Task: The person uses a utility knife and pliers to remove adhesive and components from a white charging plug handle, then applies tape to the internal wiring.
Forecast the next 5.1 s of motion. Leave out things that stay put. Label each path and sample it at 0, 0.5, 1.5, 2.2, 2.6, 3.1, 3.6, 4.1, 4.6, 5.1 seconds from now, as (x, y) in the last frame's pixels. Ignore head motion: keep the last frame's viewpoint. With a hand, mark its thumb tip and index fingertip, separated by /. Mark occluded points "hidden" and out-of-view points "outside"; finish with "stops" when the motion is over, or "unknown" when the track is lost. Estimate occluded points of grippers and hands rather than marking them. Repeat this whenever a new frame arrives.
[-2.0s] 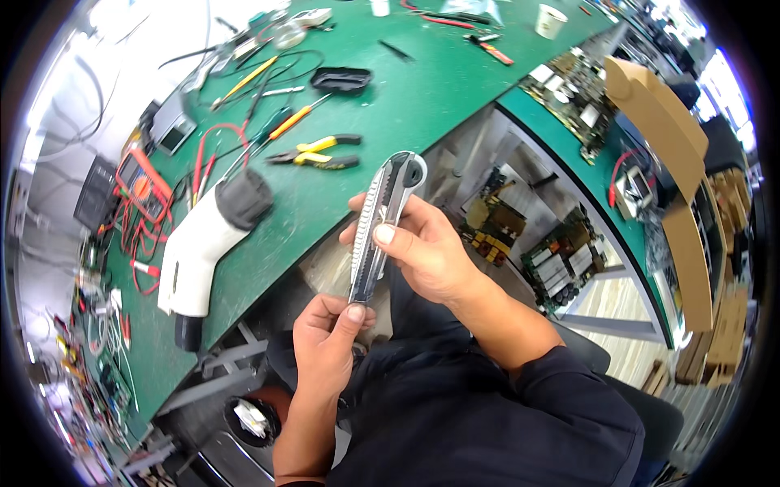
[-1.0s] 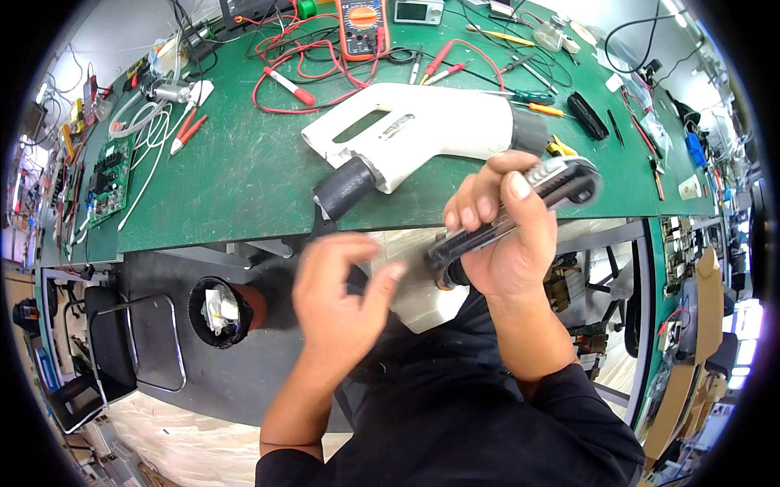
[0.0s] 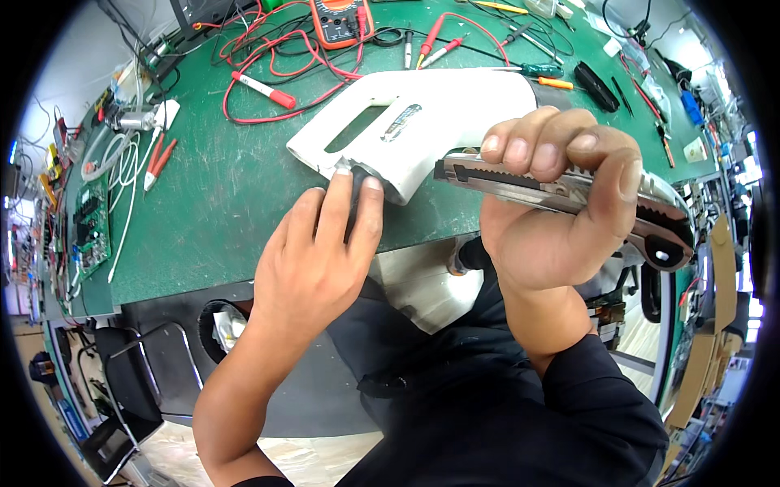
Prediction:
silver and black utility knife: (563, 195) (584, 200) (488, 194) (439, 193) (398, 224) (409, 235) (419, 231) (426, 226) (424, 220) (423, 233)
white charging plug handle with black cable stub: (412, 122) (412, 122) (424, 118) (426, 119) (427, 118) (431, 119) (432, 124) (428, 125) (424, 124) (419, 121)
left hand: (350, 225)/(365, 181) (352, 225)/(356, 187) (388, 220)/(367, 195) (389, 226)/(368, 199) (379, 218)/(372, 199) (380, 215)/(374, 204) (376, 219)/(372, 211) (376, 219)/(366, 205) (360, 227)/(356, 203) (343, 168)/(336, 189)
right hand: (644, 175)/(577, 155) (649, 177)/(581, 155) (520, 218)/(447, 158) (481, 234)/(418, 163) (415, 265)/(406, 199) (445, 300)/(427, 232) (460, 334)/(429, 266) (429, 281)/(451, 264) (435, 276)/(448, 256) (461, 301)/(447, 260)

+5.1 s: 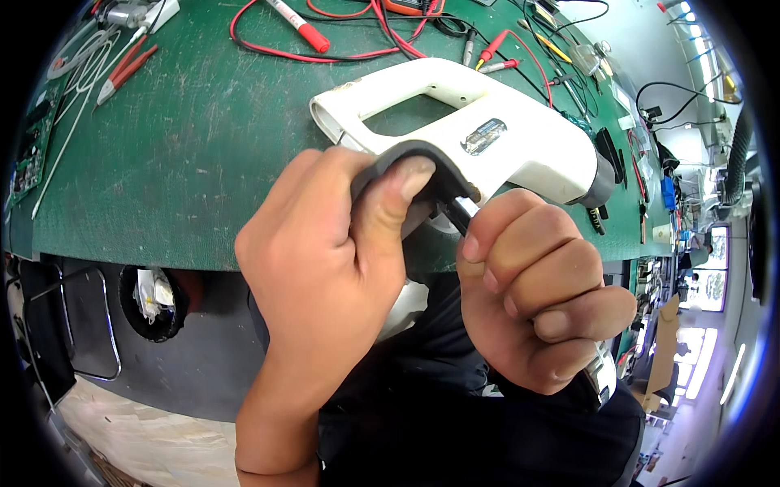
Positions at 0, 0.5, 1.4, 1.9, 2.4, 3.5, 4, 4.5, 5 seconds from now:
silver and black utility knife: (536, 298) (537, 283) (562, 226) (547, 219) stops
white charging plug handle with black cable stub: (475, 130) (471, 130) (492, 127) (487, 124) (466, 116) (462, 117) (447, 121) (450, 106) (473, 126)
left hand: (410, 160)/(373, 181) (393, 126)/(364, 150) (421, 161)/(385, 147) (380, 191)/(400, 158) (394, 155)/(377, 142) (385, 178)/(367, 171) (391, 124)/(342, 134) (374, 110)/(320, 133) (401, 262)/(422, 212)
right hand: (571, 387)/(545, 332) (598, 369)/(556, 317) (508, 250)/(545, 190) (488, 151)/(487, 92) (422, 68)/(427, 66) (441, 78)/(427, 76) (450, 70)/(442, 70) (442, 63)/(439, 73) (455, 79)/(444, 65)

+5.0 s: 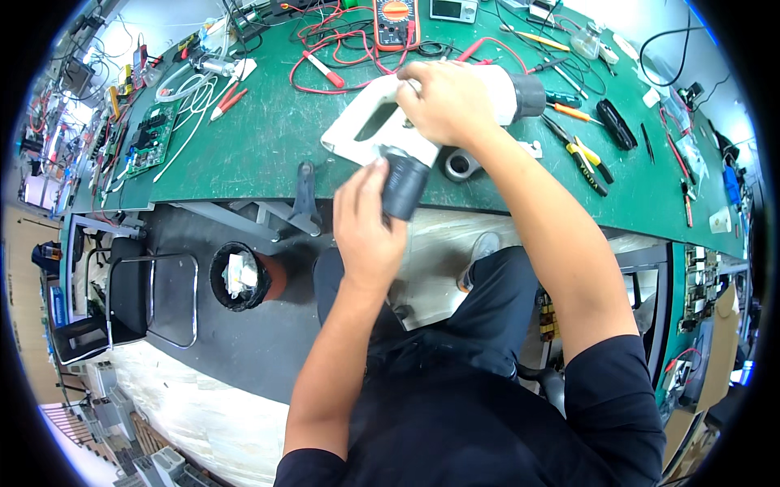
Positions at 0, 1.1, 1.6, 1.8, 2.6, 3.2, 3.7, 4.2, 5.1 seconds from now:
white charging plug handle with black cable stub: (420, 110) (448, 139) (458, 143) (458, 141) (456, 149) stops
left hand: (385, 201)/(380, 159) (498, 130)/(496, 117) (509, 129)/(485, 135) (508, 129)/(486, 137) (502, 124)/(479, 130) (500, 122)/(475, 131) (501, 125)/(475, 133) (499, 127)/(474, 135) (508, 141)/(491, 133)
right hand: (405, 85)/(410, 78) (483, 212)/(519, 204) (534, 199)/(561, 176) (527, 189)/(544, 191) (524, 212)/(532, 212) (520, 231)/(534, 237) (515, 239)/(527, 245) (522, 239)/(537, 246) (542, 194)/(552, 172)

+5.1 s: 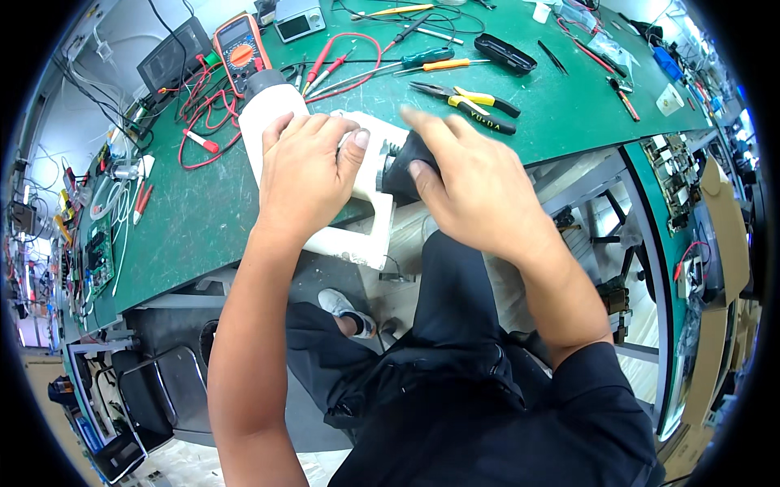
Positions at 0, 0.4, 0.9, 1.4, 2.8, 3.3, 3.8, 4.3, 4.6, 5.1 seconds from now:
silver and black utility knife: (385, 133) (385, 133) (385, 133) (385, 133) (385, 133) (385, 133) (385, 133) (385, 133) (385, 133) (440, 117)
white charging plug handle with black cable stub: (314, 164) (313, 167) (321, 168) (320, 165) (321, 159) (306, 156) (296, 165) (286, 170) (284, 170) (291, 168)
left hand: (361, 133)/(351, 131) (360, 130)/(348, 133) (353, 126)/(344, 131) (349, 128)/(342, 131) (346, 128)/(350, 132) (370, 272)/(362, 258) (347, 219)/(389, 210) (379, 274)/(321, 241) (382, 277)/(332, 231) (364, 265)/(351, 230)
right hand: (419, 169)/(422, 139) (416, 191)/(434, 160) (405, 195)/(427, 184) (397, 205)/(413, 196) (388, 222)/(406, 213) (406, 233)/(430, 177) (380, 262)/(394, 203) (389, 282)/(376, 215) (426, 168)/(430, 122) (473, 114)/(473, 119)

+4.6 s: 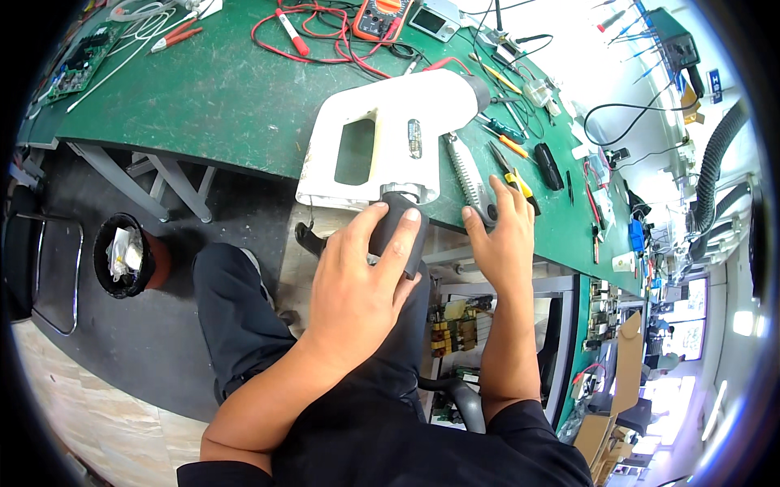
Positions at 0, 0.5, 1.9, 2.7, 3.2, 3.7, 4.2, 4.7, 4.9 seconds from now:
silver and black utility knife: (469, 178) (517, 188) (471, 205) (501, 228) (492, 236) (493, 236) (489, 218) (484, 209) (484, 203)
left hand: (405, 276)/(415, 215) (394, 256)/(423, 223) (435, 271)/(424, 221) (415, 265)/(411, 221) (416, 264)/(416, 221) (414, 265)/(412, 221) (432, 270)/(415, 221) (424, 236)/(427, 234) (438, 240)/(433, 245)
right hand: (470, 210)/(495, 182) (534, 200)/(521, 200) (503, 234)/(505, 203) (509, 250)/(500, 239) (506, 261)/(493, 254) (498, 262)/(503, 242) (501, 243)/(499, 198) (523, 229)/(497, 180) (531, 229)/(499, 175)

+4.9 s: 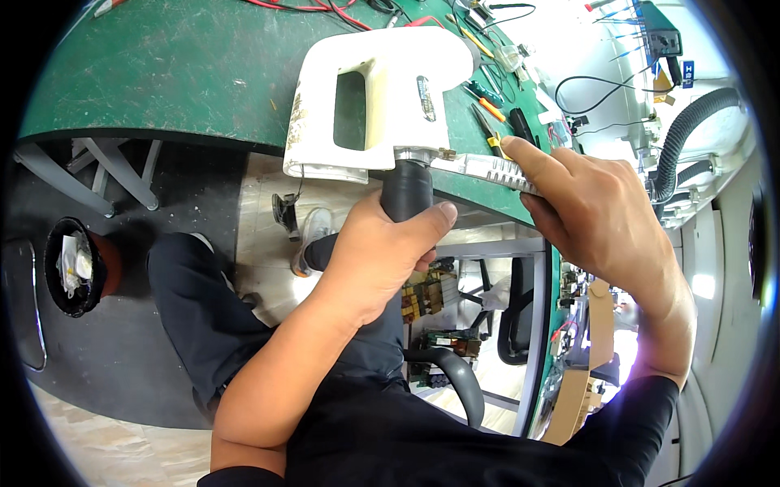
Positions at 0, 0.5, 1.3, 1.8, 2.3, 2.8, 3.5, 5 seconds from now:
silver and black utility knife: (506, 174) (504, 177) (491, 241) (420, 277) (412, 277) (429, 282) (394, 300) (466, 202)
white charging plug handle with black cable stub: (394, 94) (395, 97) (529, 144) (509, 163) (451, 127) (459, 128) (449, 126) (458, 127)
left hand: (442, 212)/(431, 216) (442, 209)/(416, 214) (443, 208)/(430, 161) (437, 178)/(460, 147) (358, 144)/(391, 106) (367, 178)/(397, 132) (360, 174)/(354, 112) (376, 171)/(352, 202)
right hand: (541, 200)/(516, 143) (542, 207)/(517, 148) (479, 260)/(501, 225) (412, 290)/(431, 267) (403, 292)/(416, 268) (418, 296)/(433, 271) (385, 312)/(400, 285) (450, 225)/(477, 196)

